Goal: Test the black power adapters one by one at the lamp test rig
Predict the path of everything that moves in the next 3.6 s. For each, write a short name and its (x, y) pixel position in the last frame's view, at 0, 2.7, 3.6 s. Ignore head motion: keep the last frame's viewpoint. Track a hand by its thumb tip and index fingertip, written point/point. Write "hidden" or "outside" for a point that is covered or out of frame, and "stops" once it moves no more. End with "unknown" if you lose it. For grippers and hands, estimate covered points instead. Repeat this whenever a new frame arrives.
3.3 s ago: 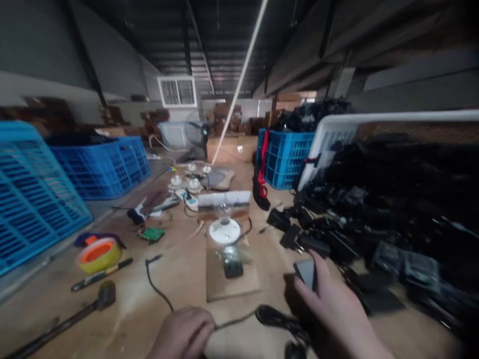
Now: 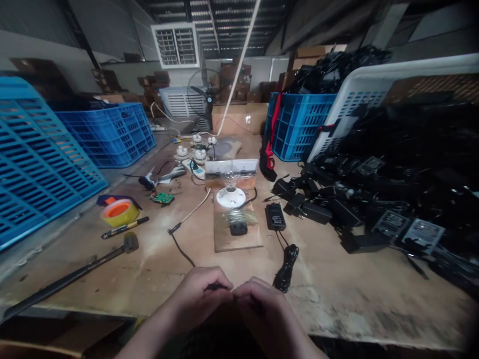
black power adapter: (275, 216) (247, 236) (247, 235)
black test lead cable: (184, 253) (176, 245) (174, 241)
left hand: (228, 288)/(229, 293) (216, 271)/(208, 284) (216, 267)/(211, 281)
right hand: (241, 299)/(232, 304) (253, 235)/(261, 222) (252, 234)/(259, 222)

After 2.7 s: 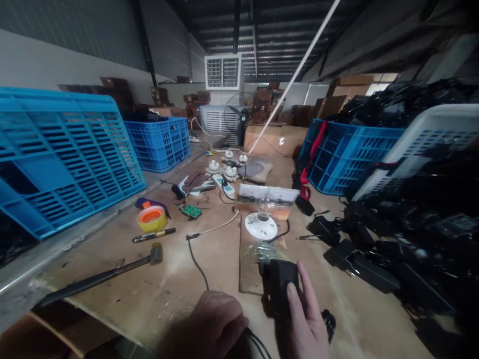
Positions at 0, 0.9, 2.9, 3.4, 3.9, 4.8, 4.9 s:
black power adapter: (284, 284) (284, 284) hidden outside stops
black power adapter: hidden hidden (357, 254) (338, 295) (341, 294) (348, 326) (350, 327)
black test lead cable: (200, 269) (199, 265) (203, 262) (184, 243) (180, 280) (183, 264) (183, 255)
left hand: (240, 318)/(229, 333) (242, 314)/(234, 330) (241, 312)/(241, 318) (213, 286)/(213, 289) (270, 338)/(267, 330) (211, 325)/(226, 304) (202, 314)/(211, 299)
right hand: (291, 285)/(298, 267) (290, 284)/(296, 267) (338, 244)/(349, 233) (325, 306)/(318, 281) (308, 334)/(305, 329) (369, 329)/(344, 283) (383, 348)/(334, 283)

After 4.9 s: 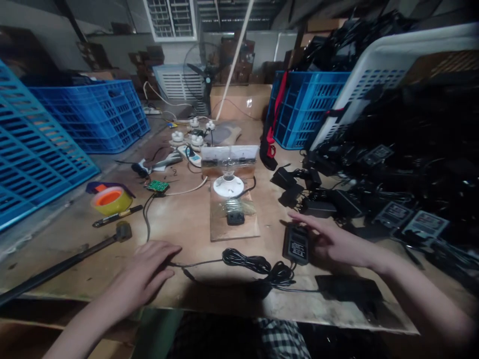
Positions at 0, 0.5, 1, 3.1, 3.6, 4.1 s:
black power adapter: (297, 243) (318, 241) (242, 222) (238, 222) (316, 231) (316, 231)
black power adapter: hidden hidden hidden hidden (303, 174) (310, 162)
black test lead cable: (147, 225) (165, 236) (165, 232) hidden (171, 226) (171, 226)
left hand: (177, 267)/(184, 254) (196, 279)/(204, 272) (204, 263)/(210, 267) unknown
right hand: (315, 249)/(286, 216) (314, 236)/(316, 218) (237, 222)/(243, 209) (237, 225)/(237, 211) (291, 169)/(293, 166) (299, 161)/(297, 157)

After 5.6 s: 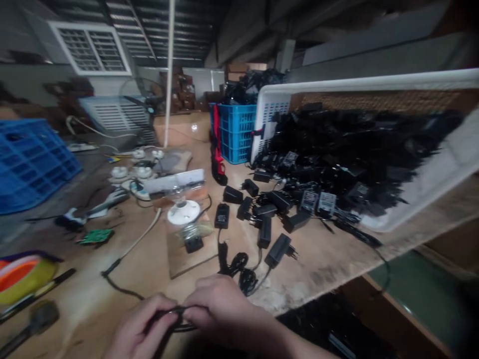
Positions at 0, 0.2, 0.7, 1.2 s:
black power adapter: (222, 215) (222, 215) (224, 223) (201, 243)
black test lead cable: hidden (119, 296) (104, 295) (112, 294)
right hand: (178, 324)/(186, 322) (190, 298)/(188, 297) (232, 226)/(225, 214) (193, 252)/(201, 224)

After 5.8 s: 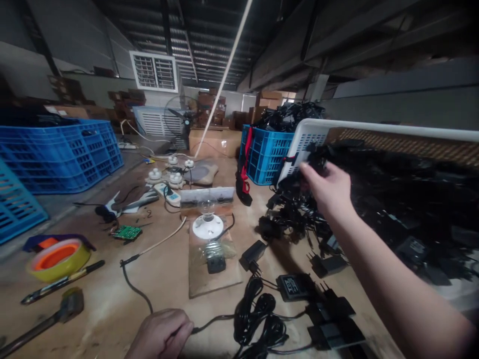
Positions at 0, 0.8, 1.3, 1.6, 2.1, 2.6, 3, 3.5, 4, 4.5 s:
black power adapter: (314, 163) (289, 276) (295, 283) (286, 266) (280, 267) (288, 274) (299, 293) (299, 293) (299, 251) (272, 258)
black test lead cable: hidden (164, 299) (164, 303) (165, 316) (151, 315) (116, 315) (134, 311) (144, 313) (127, 289) (95, 292)
right hand: (302, 165)/(304, 169) (299, 305)/(283, 287) (304, 302)/(293, 288) (292, 273)/(286, 264) (282, 274)/(276, 265) (296, 328)/(294, 297) (208, 340)/outside (222, 340)/(220, 332) (283, 259)/(300, 228) (238, 296)/(227, 288)

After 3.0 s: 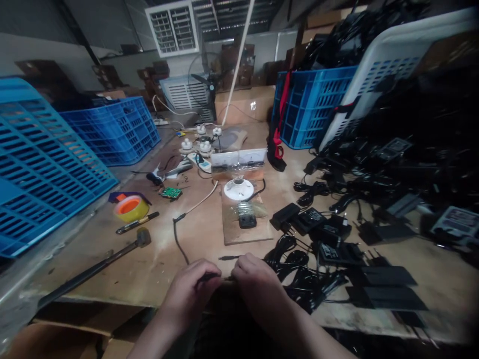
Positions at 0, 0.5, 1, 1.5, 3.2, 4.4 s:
black power adapter: (339, 253) (339, 253) (344, 213) (307, 219) (301, 222) (286, 208)
black test lead cable: (180, 246) (188, 249) (173, 230) (152, 230) (142, 241) (184, 237)
left hand: (217, 276)/(217, 280) (225, 281)/(231, 286) (204, 245)/(206, 246) (205, 252)/(206, 243) (186, 285)/(193, 273) (227, 269)/(239, 259)
right hand: (240, 276)/(234, 288) (252, 277)/(250, 271) (320, 220)/(348, 190) (267, 248)/(256, 241) (306, 223)/(303, 194) (293, 227)/(286, 204)

